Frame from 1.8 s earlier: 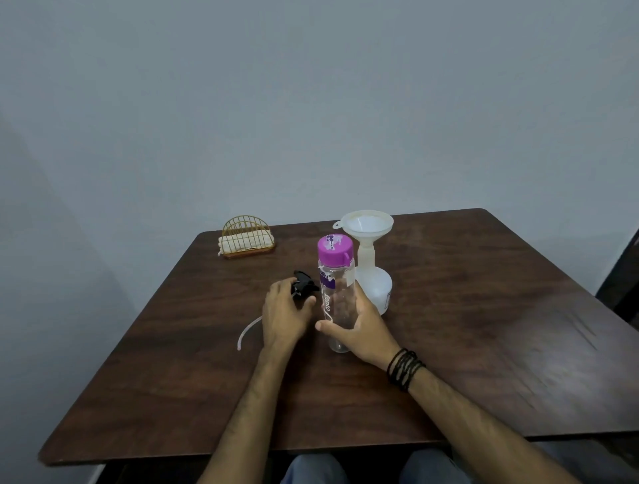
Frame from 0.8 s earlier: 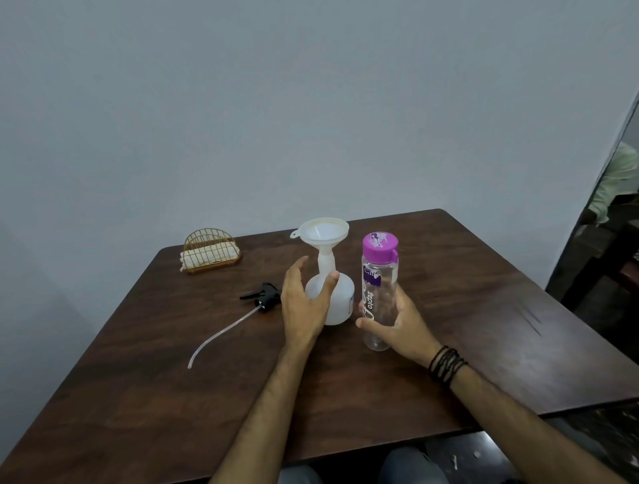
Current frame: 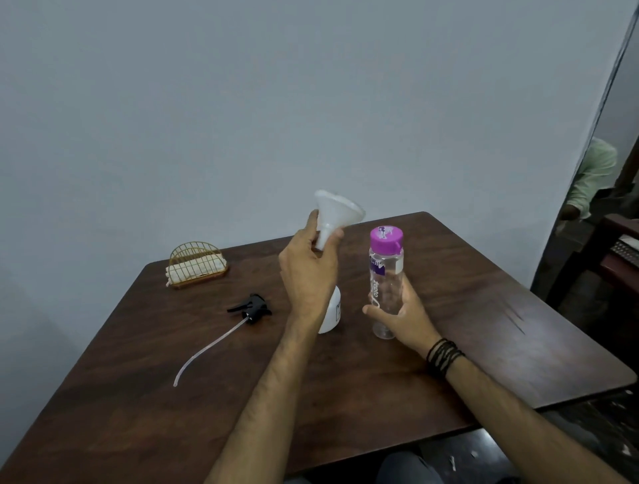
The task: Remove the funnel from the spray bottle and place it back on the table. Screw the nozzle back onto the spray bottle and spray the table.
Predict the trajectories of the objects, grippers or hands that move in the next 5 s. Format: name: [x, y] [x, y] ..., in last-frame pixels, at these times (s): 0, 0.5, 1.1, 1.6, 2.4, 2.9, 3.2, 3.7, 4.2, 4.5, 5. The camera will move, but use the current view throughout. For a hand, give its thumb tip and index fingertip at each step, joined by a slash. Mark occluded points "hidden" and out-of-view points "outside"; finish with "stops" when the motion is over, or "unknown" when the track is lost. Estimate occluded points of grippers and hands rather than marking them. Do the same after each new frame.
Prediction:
clear water bottle with purple cap: [385, 280] [430, 267] [425, 234] [417, 202] [414, 196] stops
white plastic funnel: [335, 214] [387, 296] [391, 282] [387, 238] [383, 226] stops
black spray nozzle with tube: [254, 308] [254, 308] [254, 308] [254, 308] [254, 308] [254, 308] [254, 308] [254, 308] [258, 306] [257, 295] [235, 164]
white spray bottle body: [330, 307] [330, 307] [330, 307] [330, 307] [330, 307] [330, 307] [330, 307] [330, 307] [330, 307] [315, 305] [315, 305]
left hand: [337, 229]/[320, 209] [377, 284]/[368, 282] [396, 278]/[383, 274] [387, 234]/[377, 230] [382, 217]/[364, 221] [391, 253]/[373, 244] [403, 281]/[385, 269] [376, 296]/[379, 289] [270, 311]/[248, 303] [261, 299]/[250, 300] [241, 170]/[256, 178]
right hand: [363, 309]/[377, 271] [404, 294]/[420, 264] [405, 269]/[420, 254] [405, 233]/[417, 223] [407, 240]/[436, 218] [404, 249]/[412, 237] [402, 258]/[408, 249] [359, 266]/[361, 265] [317, 282]/[320, 266] [308, 296]/[314, 281] [308, 295]/[313, 279]

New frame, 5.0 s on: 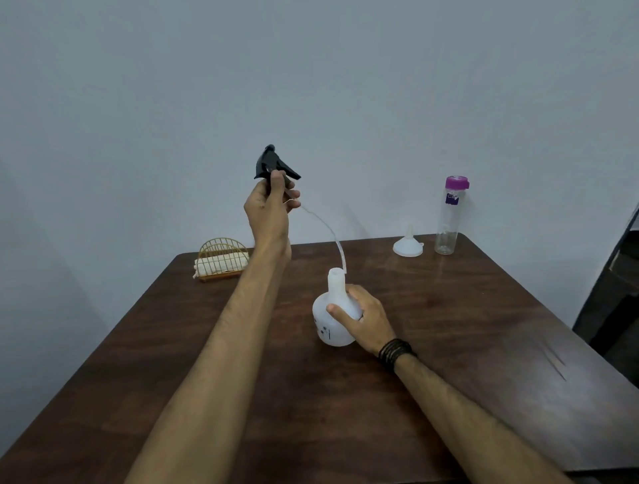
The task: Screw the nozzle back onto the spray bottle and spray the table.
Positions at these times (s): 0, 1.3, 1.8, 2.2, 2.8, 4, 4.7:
black spray nozzle with tube: [273, 166] [332, 242] [326, 255] [337, 252] [342, 253] [349, 257] [347, 260]
left hand: [277, 172]/[291, 181] [344, 259]/[340, 255] [350, 269]/[333, 269] [344, 274]/[342, 268] [344, 273]/[343, 266] [339, 274]/[347, 274] [354, 304]/[352, 295]
right hand: [329, 305]/[336, 289] [329, 302]/[335, 289] [329, 304]/[334, 288] [330, 303]/[335, 288] [330, 301]/[334, 288] [334, 303]/[333, 291] [355, 291]/[376, 263]

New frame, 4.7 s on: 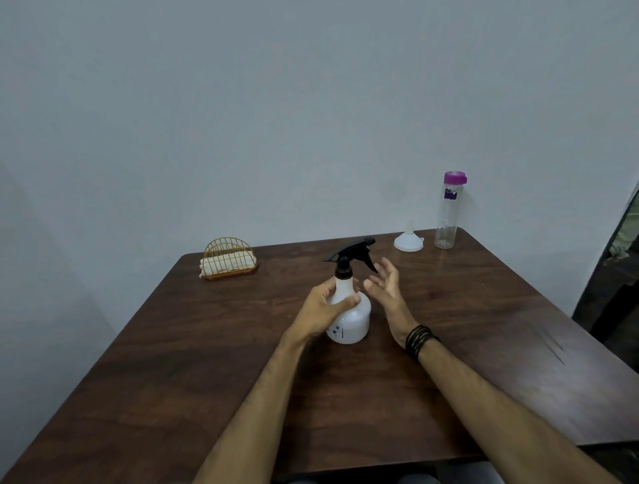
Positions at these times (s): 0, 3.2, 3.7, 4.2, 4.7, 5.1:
black spray nozzle with tube: [351, 254] [386, 287] [289, 273] [203, 260] [184, 269] [181, 270]
white spray bottle body: [347, 315] [446, 340] [334, 332] [238, 325] [218, 322] [208, 324]
left hand: [359, 296]/[357, 288] [437, 307]/[435, 317] unknown

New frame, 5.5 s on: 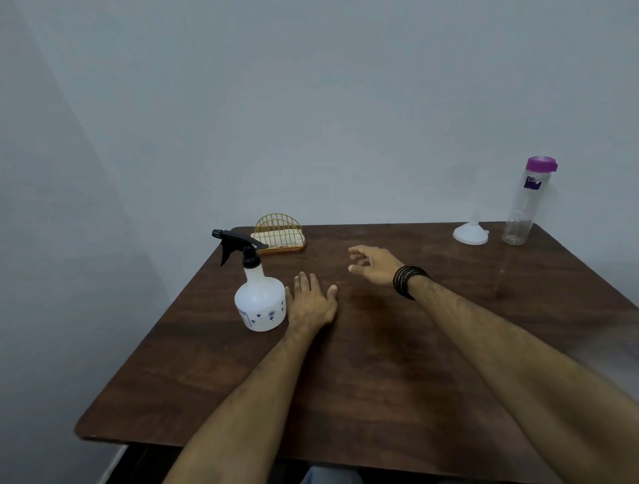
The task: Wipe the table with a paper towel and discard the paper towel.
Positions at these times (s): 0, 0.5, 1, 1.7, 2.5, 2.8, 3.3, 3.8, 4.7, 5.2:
white paper towel: hidden hidden hidden hidden [292, 229] [284, 224] [304, 220] [350, 250] [379, 276] [416, 319]
left hand: [333, 285]/[310, 272] [325, 263]/[302, 254] [325, 259]/[301, 250] [325, 258]/[301, 250] [325, 259]/[300, 250] [325, 259]/[300, 250] [325, 261]/[299, 252] [319, 237]/[332, 255] [374, 262]/[375, 278] [362, 280]/[361, 285]
right hand: [349, 268]/[350, 251] [314, 222]/[308, 222] [302, 229]/[297, 232] [299, 228]/[300, 231] [302, 233]/[298, 225] [297, 221]/[300, 221] [309, 195]/[315, 211] [338, 205]/[347, 227] [373, 248]/[373, 245] [411, 272]/[419, 260]

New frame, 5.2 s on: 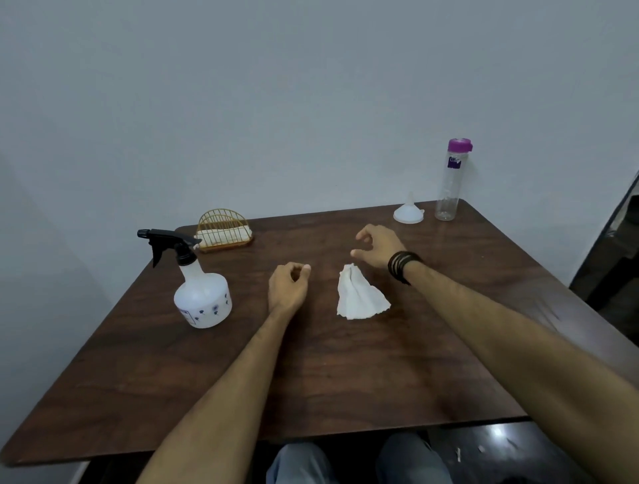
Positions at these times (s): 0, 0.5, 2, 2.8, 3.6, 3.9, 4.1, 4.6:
white paper towel: [358, 296] [333, 288] [346, 265] [348, 240] [401, 281] [410, 247] [400, 266] [402, 283]
left hand: [306, 265]/[306, 270] [294, 272]/[284, 260] [281, 272]/[272, 260] [278, 273]/[270, 260] [283, 274]/[271, 262] stops
right hand: [351, 252]/[357, 241] [322, 301]/[326, 277] [353, 263]/[349, 261] [348, 250]/[343, 248] [400, 280]/[397, 277] [404, 248]/[407, 249] [398, 265]/[401, 266] [398, 283]/[401, 282]

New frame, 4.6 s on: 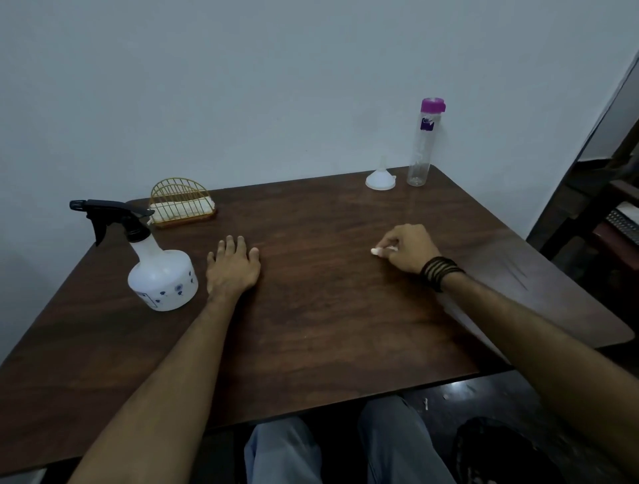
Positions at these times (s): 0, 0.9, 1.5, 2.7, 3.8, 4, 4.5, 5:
white paper towel: [378, 250] [323, 273] [340, 268] [413, 227] [281, 267] [336, 224] [272, 227] [232, 233]
right hand: [375, 250]/[377, 250] [323, 273]/[322, 271] [341, 270]/[342, 268] [410, 230]/[412, 229] [282, 270]/[283, 268] [336, 227]/[335, 228] [269, 230]/[272, 230] [231, 234]/[233, 237]

